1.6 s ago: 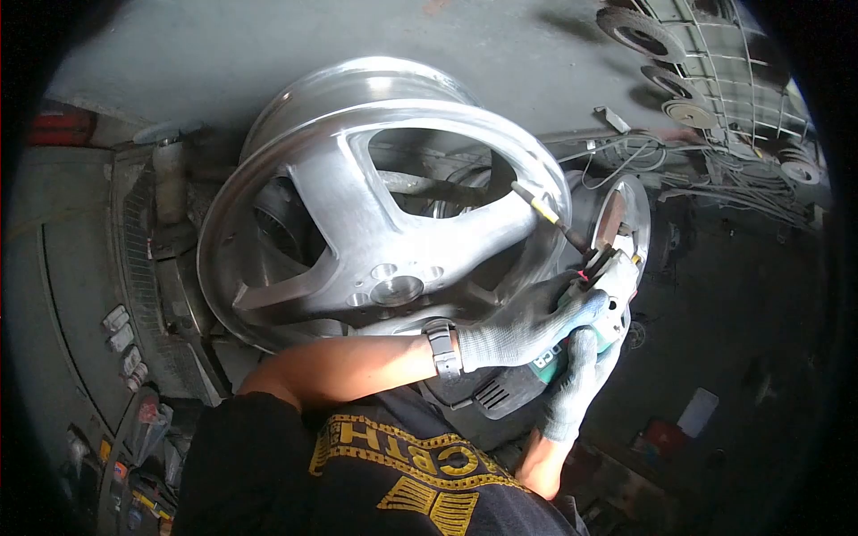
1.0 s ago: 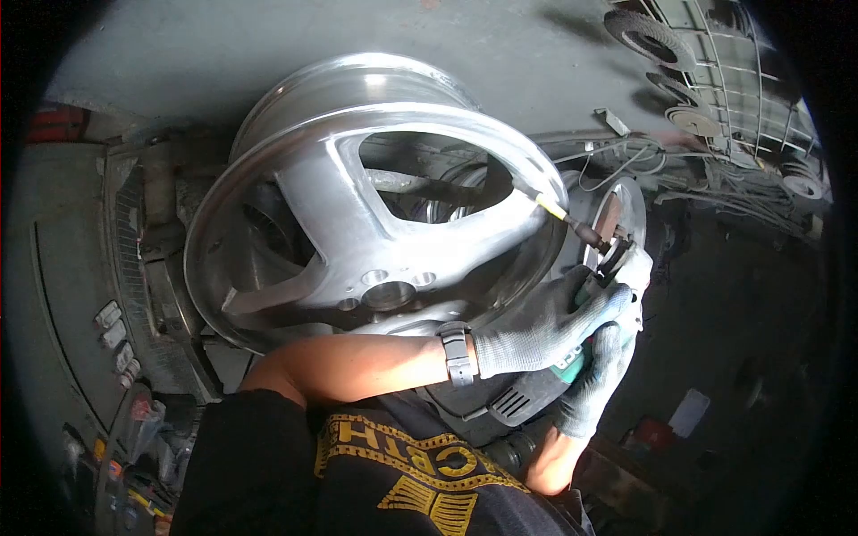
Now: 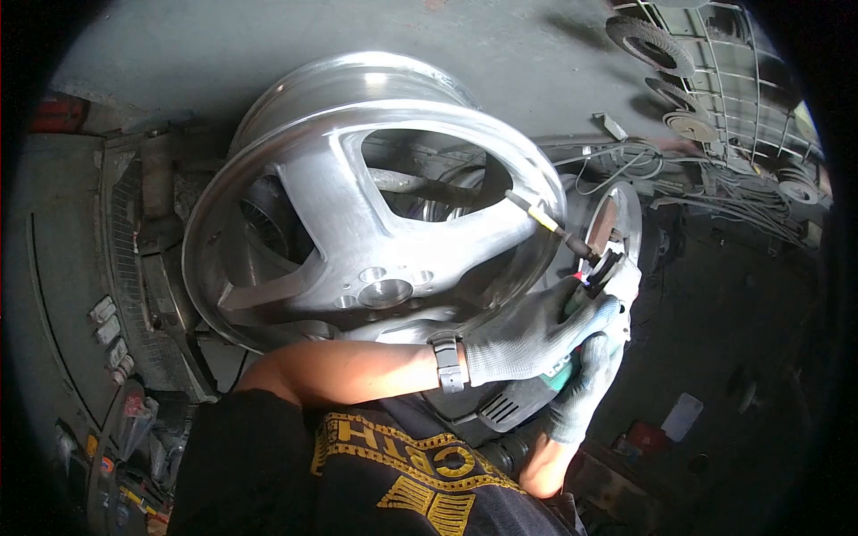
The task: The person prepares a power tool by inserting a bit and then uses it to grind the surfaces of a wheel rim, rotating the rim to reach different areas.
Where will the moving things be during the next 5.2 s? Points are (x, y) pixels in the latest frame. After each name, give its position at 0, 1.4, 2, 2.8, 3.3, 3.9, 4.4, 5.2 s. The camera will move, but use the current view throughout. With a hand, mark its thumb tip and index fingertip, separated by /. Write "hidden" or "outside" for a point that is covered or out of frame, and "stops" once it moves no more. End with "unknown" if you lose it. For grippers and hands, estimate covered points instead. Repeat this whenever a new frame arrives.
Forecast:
green and silver angle grinder with sanding bit: (582, 338) (570, 343) (553, 354) (550, 353) (528, 356) (518, 353) (552, 335) (539, 344)
left hand: (583, 323)/(586, 298) (580, 328)/(586, 305) (561, 342)/(571, 312) (553, 346)/(565, 313) (519, 356)/(529, 315) (526, 345)/(525, 307) (582, 315)/(559, 304) (562, 335)/(543, 319)
right hand: (589, 332)/(610, 291) (559, 351)/(601, 308) (536, 365)/(580, 317) (544, 368)/(578, 316) (523, 379)/(554, 318) (519, 365)/(538, 312) (579, 336)/(565, 302) (554, 355)/(549, 312)

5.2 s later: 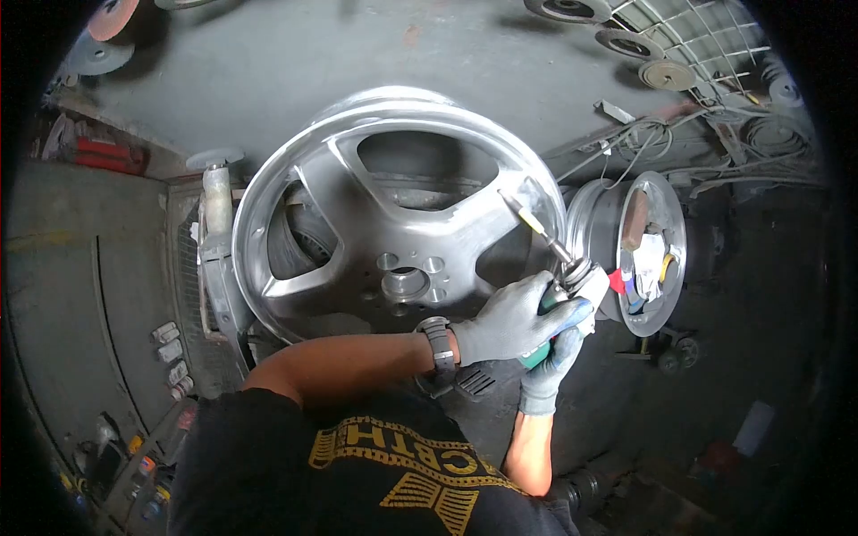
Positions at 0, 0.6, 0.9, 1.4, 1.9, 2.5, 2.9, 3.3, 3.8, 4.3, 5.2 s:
green and silver angle grinder with sanding bit: (552, 322) (556, 308) (526, 322) (529, 306) (533, 301) (546, 296) (543, 296) (552, 304) (551, 299) (550, 297) (493, 327)
left hand: (573, 307)/(555, 296) (552, 285)/(567, 267) (508, 305)/(537, 284) (511, 283)/(547, 278) (508, 281)/(543, 273) (526, 273)/(560, 269) (520, 275)/(549, 266) (531, 280)/(561, 275) (523, 275)/(552, 280) (520, 279)/(548, 274) (466, 326)/(490, 305)
right hand: (567, 329)/(564, 291) (537, 317)/(592, 278) (490, 338)/(566, 287) (489, 324)/(577, 281) (485, 323)/(575, 278) (503, 318)/(589, 275) (501, 321)/(583, 270) (504, 324)/(592, 283) (494, 317)/(586, 277) (493, 314)/(586, 276) (438, 351)/(516, 295)

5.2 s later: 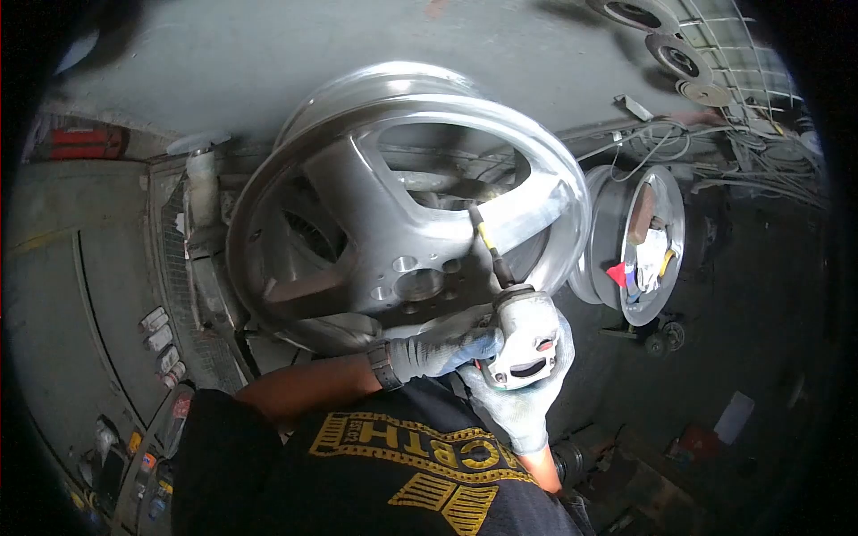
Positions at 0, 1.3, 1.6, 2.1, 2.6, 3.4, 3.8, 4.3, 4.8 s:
green and silver angle grinder with sanding bit: (520, 342) (480, 347) (456, 345) (489, 343) (482, 342) (499, 344) (465, 349) (465, 358) (482, 359)
left hand: (494, 342)/(513, 314) (463, 332)/(489, 317) (412, 305)/(475, 309) (457, 327)/(485, 322) (444, 317)/(494, 311) (463, 325)/(502, 312) (421, 328)/(465, 316) (433, 334)/(474, 327) (438, 324)/(491, 327)
right hand: (462, 364)/(547, 314) (464, 378)/(516, 320) (438, 382)/(472, 307) (450, 379)/(498, 306) (439, 379)/(479, 308) (454, 376)/(494, 312) (437, 384)/(462, 311) (435, 389)/(471, 320) (446, 386)/(491, 326)

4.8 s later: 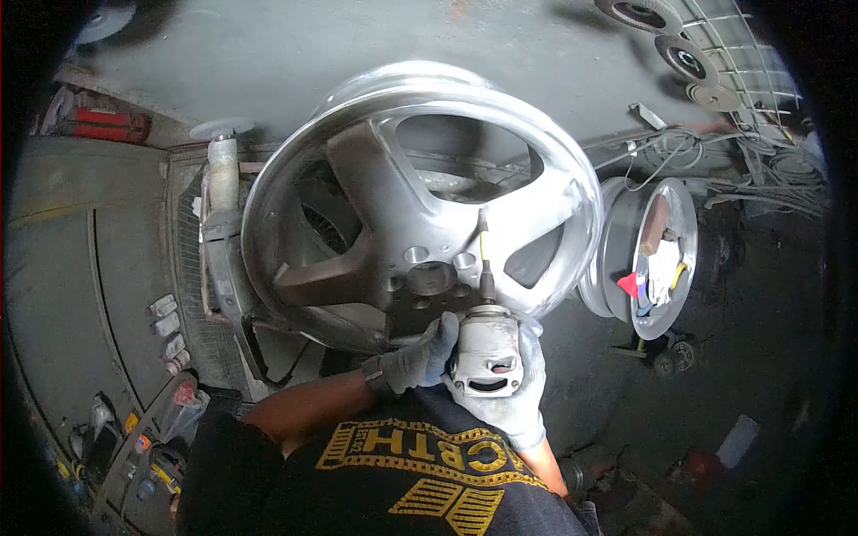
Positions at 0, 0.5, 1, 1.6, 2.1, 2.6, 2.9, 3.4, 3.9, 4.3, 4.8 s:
green and silver angle grinder with sanding bit: (487, 354) (437, 355) (440, 353) (471, 346) (459, 344) (444, 344) (463, 352) (467, 356) (456, 354) (438, 355) (457, 353)
left hand: (444, 314)/(498, 324) (390, 314)/(464, 324) (369, 303)/(459, 317) (452, 357)/(445, 326) (445, 361)/(431, 328) (438, 363)/(421, 322) (455, 358)/(442, 324) (475, 368)/(464, 324) (436, 355)/(439, 324) (409, 338)/(435, 325) (436, 348)/(459, 313)
right hand: (449, 381)/(498, 319) (430, 379)/(452, 333) (447, 370)/(433, 338) (473, 354)/(453, 334) (453, 355)/(462, 325) (448, 356)/(421, 338) (462, 363)/(438, 337) (466, 377)/(457, 333) (460, 384)/(459, 328) (449, 383)/(445, 322) (459, 383)/(471, 314)

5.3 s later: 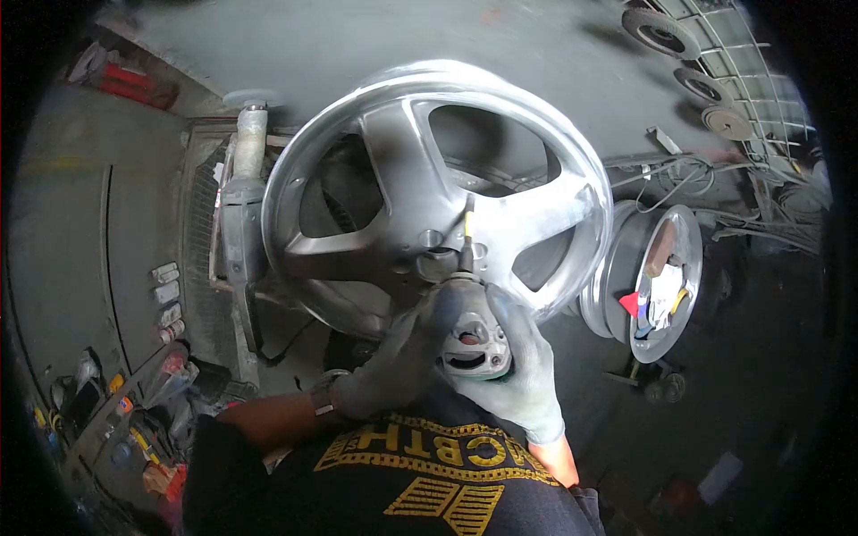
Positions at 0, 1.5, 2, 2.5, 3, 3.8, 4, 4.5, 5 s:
green and silver angle grinder with sanding bit: (469, 331) (493, 327) (487, 323) (474, 314) (472, 306) (485, 302) (492, 300) (484, 304) (525, 313)
left hand: (450, 305)/(466, 294) (472, 293)/(493, 296) (465, 290)/(484, 295) (457, 284)/(479, 287) (456, 276)/(478, 277) (470, 277)/(482, 275) (473, 273)/(486, 265) (472, 288)/(472, 266) (514, 306)/(511, 279)
right hand: (460, 368)/(490, 288) (467, 363)/(509, 285) (464, 361)/(513, 276) (456, 363)/(501, 270) (455, 354)/(500, 258) (460, 357)/(510, 256) (464, 351)/(514, 256) (457, 359)/(508, 257) (491, 354)/(546, 269)

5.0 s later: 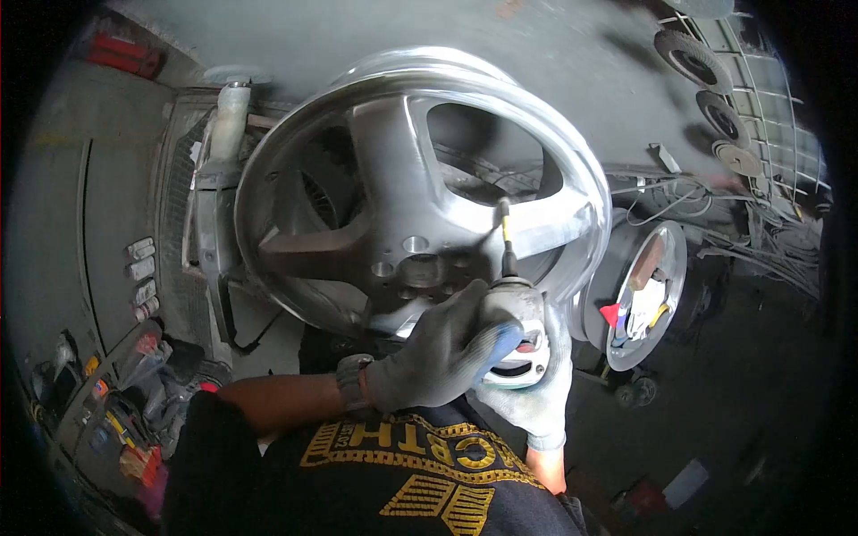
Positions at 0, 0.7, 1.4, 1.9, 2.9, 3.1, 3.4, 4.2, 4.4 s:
green and silver angle grinder with sanding bit: (512, 336) (513, 339) (480, 339) (519, 347) (502, 354) (478, 354) (498, 357) (514, 347) (495, 346)
left hand: (501, 330)/(500, 298) (495, 334)/(498, 297) (466, 343)/(460, 291) (502, 350)/(499, 288) (488, 357)/(489, 303) (465, 358)/(469, 313) (471, 363)/(482, 322) (482, 334)/(503, 319) (467, 340)/(488, 329)
right hand: (473, 374)/(538, 294) (473, 380)/(537, 298) (452, 381)/(498, 303) (488, 380)/(544, 312) (482, 385)/(527, 320) (471, 386)/(495, 325) (492, 387)/(510, 334) (516, 359)/(492, 340) (501, 356)/(470, 345)

